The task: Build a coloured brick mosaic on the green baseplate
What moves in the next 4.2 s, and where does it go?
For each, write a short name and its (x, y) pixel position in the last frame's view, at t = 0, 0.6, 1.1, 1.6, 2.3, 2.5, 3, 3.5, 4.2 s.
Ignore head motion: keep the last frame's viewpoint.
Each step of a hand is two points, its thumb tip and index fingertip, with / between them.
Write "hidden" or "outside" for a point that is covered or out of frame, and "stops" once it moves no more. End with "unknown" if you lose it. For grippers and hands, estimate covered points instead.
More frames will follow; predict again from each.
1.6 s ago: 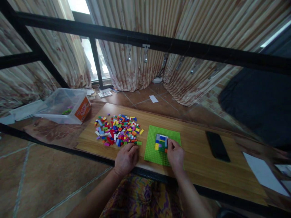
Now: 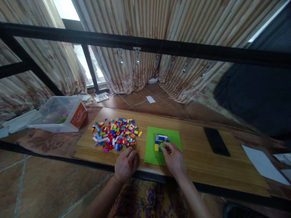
right hand: (163, 147)/(162, 144) (165, 143)/(164, 138) (164, 140)/(167, 135) (163, 136)/(168, 134) (165, 137)/(167, 134) (167, 137)/(167, 134) (166, 139)/(168, 134) (131, 138)/(130, 135) (134, 142)/(134, 142)

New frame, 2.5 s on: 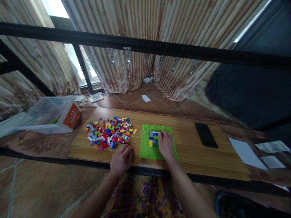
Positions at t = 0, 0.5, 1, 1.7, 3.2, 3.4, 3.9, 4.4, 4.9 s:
lavender brick: hidden hidden hidden (127, 140) (156, 140) stops
right hand: (160, 133)/(160, 131) (159, 135)/(161, 131) (125, 136)/(125, 133) (128, 139)/(129, 139) (157, 142)/(155, 141) (160, 141)/(158, 140) (160, 136)/(165, 132) (158, 136)/(165, 132) (161, 137)/(165, 132)

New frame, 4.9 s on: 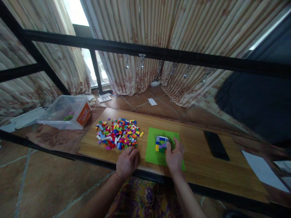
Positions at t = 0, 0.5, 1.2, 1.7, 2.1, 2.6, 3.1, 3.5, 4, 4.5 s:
orange square brick: hidden (137, 135) (146, 136) (170, 139) stops
right hand: (169, 142)/(173, 137) (138, 139)/(135, 136) (149, 137)/(145, 134) (173, 141)/(169, 139) (170, 140)/(168, 141) (173, 136)/(171, 136) (168, 136)/(167, 137) (174, 136)/(168, 137) (172, 137)/(169, 138) (173, 138)/(169, 139)

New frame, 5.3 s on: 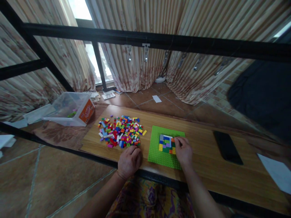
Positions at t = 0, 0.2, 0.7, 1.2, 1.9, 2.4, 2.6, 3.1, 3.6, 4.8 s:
left hand: (139, 154)/(141, 153) (139, 154)/(141, 153) (139, 155)/(141, 154) (139, 154)/(141, 154) (139, 156)/(139, 159) (139, 157)/(139, 159) (139, 157)/(139, 159) (140, 159)/(140, 161) (123, 159)/(126, 156) (139, 164)/(141, 157)
right hand: (177, 139)/(174, 140) (176, 139)/(174, 140) (177, 139)/(174, 139) (194, 143)/(191, 142) (143, 146)/(139, 145) (141, 143)/(138, 143) (142, 141)/(139, 142) (140, 141)/(138, 139) (134, 143)/(131, 143) (140, 158)/(137, 156)

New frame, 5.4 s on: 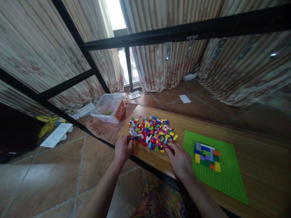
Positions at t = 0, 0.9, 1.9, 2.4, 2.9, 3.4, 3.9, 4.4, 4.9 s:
small magenta brick: (166, 147) (208, 159) (215, 147) (215, 147) (214, 147) hidden hidden hidden hidden
left hand: (132, 140)/(132, 138) (202, 160)/(197, 167) (212, 143)/(215, 140) (213, 145)/(215, 140) (211, 145)/(215, 141) (199, 154)/(200, 151) (164, 155)/(165, 154) (164, 154)/(164, 152) (164, 153)/(164, 152)
right hand: (167, 148)/(166, 146) (212, 161)/(207, 160) (222, 147)/(214, 147) (221, 147)/(214, 147) (220, 147)/(213, 148) (247, 158)/(236, 154) (192, 162)/(185, 158) (177, 138)/(171, 136) (178, 141)/(174, 141)

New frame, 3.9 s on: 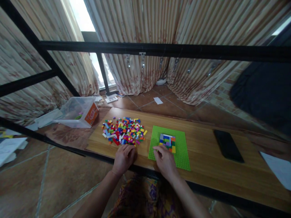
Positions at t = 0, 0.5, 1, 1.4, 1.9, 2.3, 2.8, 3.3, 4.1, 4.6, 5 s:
long yellow brick: (145, 132) (145, 130) (145, 135) (175, 147) (174, 142) (172, 143) (174, 143) hidden hidden (173, 143) (173, 143)
long pink brick: hidden hidden (138, 142) (138, 142) (138, 142) (138, 142) (138, 142) (138, 142) (138, 142) (137, 143) (157, 149)
right hand: (155, 151)/(151, 149) (147, 134)/(142, 133) (146, 136)/(144, 137) (176, 149)/(175, 146) (175, 144)/(174, 143) (172, 144)/(170, 143) (177, 140)/(179, 139) (173, 140)/(175, 138) (159, 146)/(157, 143) (138, 144)/(137, 145) (156, 149)/(153, 149)

